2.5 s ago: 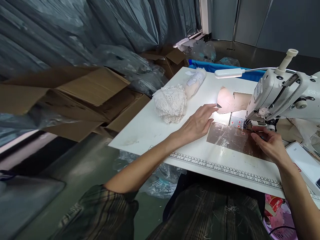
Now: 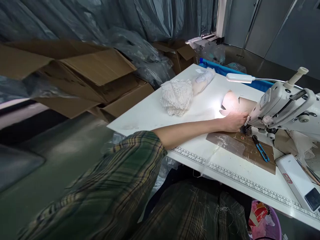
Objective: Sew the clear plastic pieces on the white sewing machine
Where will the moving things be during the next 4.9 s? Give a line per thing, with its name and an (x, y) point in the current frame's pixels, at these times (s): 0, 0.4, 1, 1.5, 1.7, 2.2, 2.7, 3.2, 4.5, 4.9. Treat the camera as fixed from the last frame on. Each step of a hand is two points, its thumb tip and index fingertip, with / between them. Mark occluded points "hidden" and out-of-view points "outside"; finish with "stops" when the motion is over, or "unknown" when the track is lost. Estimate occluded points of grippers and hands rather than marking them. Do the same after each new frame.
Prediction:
clear plastic piece: (227, 143) (227, 143) (235, 145) (233, 141) (233, 142) (231, 145) (230, 148) (232, 148) (231, 152) (229, 149)
left hand: (239, 126)/(243, 126) (236, 122)/(238, 120) (231, 141)/(235, 134) (234, 144)/(235, 130) (233, 142)/(236, 132) (231, 143)/(234, 131) (232, 145)/(235, 132) (234, 146)/(238, 137) (233, 147)/(234, 149) (228, 133)/(232, 133)

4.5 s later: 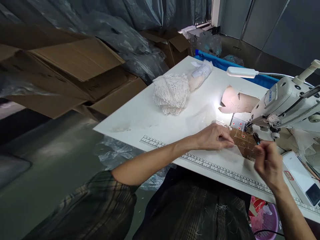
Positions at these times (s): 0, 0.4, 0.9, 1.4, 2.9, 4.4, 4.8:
clear plastic piece: (233, 153) (231, 151) (233, 155) (234, 154) (244, 156) (241, 143) (231, 145)
left hand: (235, 147)/(236, 149) (230, 133)/(234, 133) (230, 153)/(228, 148) (230, 141)/(229, 141) (242, 152)/(234, 150) (236, 138)/(224, 134) (238, 138)/(226, 129)
right hand: (256, 147)/(257, 151) (259, 154)/(260, 155) (248, 156)/(245, 149) (253, 148)/(252, 156) (273, 154)/(267, 164) (253, 150)/(251, 154) (248, 156)/(252, 147)

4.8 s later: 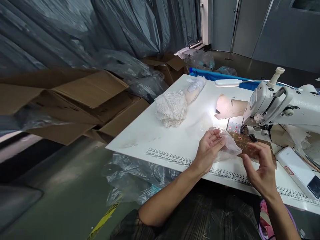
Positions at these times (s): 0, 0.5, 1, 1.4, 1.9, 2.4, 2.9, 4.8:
clear plastic piece: (226, 146) (235, 164) (232, 153) (234, 156) (228, 159) (225, 144) (221, 168) (221, 139)
left hand: (230, 138)/(221, 132) (231, 139)/(231, 129) (232, 148)/(237, 131) (237, 145)/(239, 137) (239, 149)/(241, 139) (234, 139)/(234, 128) (235, 153)/(236, 153) (234, 124)/(239, 124)
right hand: (243, 153)/(246, 145) (239, 151)/(234, 153) (249, 144)/(246, 147) (255, 143)/(254, 149) (258, 140)/(253, 145) (298, 214)/(269, 225) (223, 167)/(221, 159) (255, 141)/(248, 139)

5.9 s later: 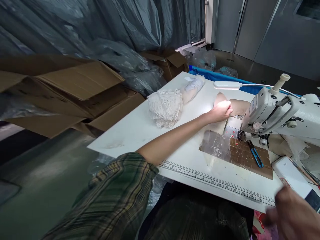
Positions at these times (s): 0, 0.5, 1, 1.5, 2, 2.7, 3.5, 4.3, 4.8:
clear plastic piece: (218, 146) (218, 146) (218, 146) (218, 146) (218, 146) (218, 146) (216, 146) (228, 149) (225, 147)
beige fabric piece: (230, 106) (217, 101) (222, 109) (224, 117) (227, 116) (227, 113) (235, 115) stops
left hand: (229, 109)/(229, 112) (223, 116)/(216, 111) (227, 115)/(223, 116) (234, 143)/(227, 138) (234, 138)/(236, 136) (234, 135)/(238, 129) (223, 142)/(224, 140) (225, 144)/(226, 145) (225, 162)/(225, 163)

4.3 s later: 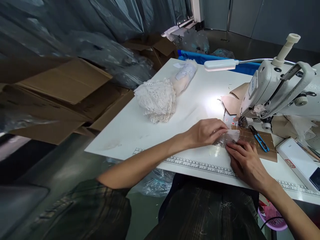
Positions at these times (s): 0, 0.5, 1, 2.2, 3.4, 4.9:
clear plastic piece: (227, 138) (225, 136) (227, 134) (223, 133) (221, 134) (223, 136)
clear plastic piece: hidden hidden hidden hidden (182, 125) (167, 134)
left hand: (225, 133)/(226, 133) (227, 150)/(227, 151) (225, 148)/(228, 149) (231, 142)/(234, 140) (178, 124)/(168, 125) (157, 142)/(159, 135)
right hand: (233, 158)/(224, 149) (238, 140)/(229, 135) (240, 140)/(230, 135) (237, 160)/(226, 159) (237, 147)/(229, 142) (179, 125)/(186, 120)

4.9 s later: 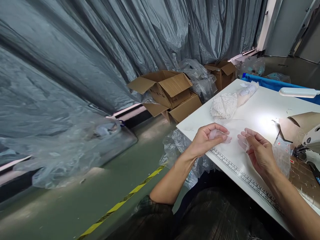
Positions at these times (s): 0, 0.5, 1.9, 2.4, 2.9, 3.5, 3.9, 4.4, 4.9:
clear plastic piece: (282, 157) (269, 154) (281, 154) (283, 152) (283, 152) (282, 153) (281, 153) (281, 152) (284, 153)
left hand: (229, 138)/(226, 133) (228, 135)/(229, 127) (268, 168)/(266, 168) (282, 171)/(279, 174) (277, 168)/(275, 169) (274, 170)/(272, 172) (274, 171)/(271, 172) (274, 170)/(273, 174) (279, 175)/(278, 168)
right hand: (243, 131)/(245, 129) (283, 161)/(273, 155) (295, 167)/(285, 155) (295, 169)/(285, 157) (295, 168)/(286, 157) (297, 172)/(284, 158) (296, 172)/(284, 158) (296, 174)/(283, 163) (294, 174)/(282, 164)

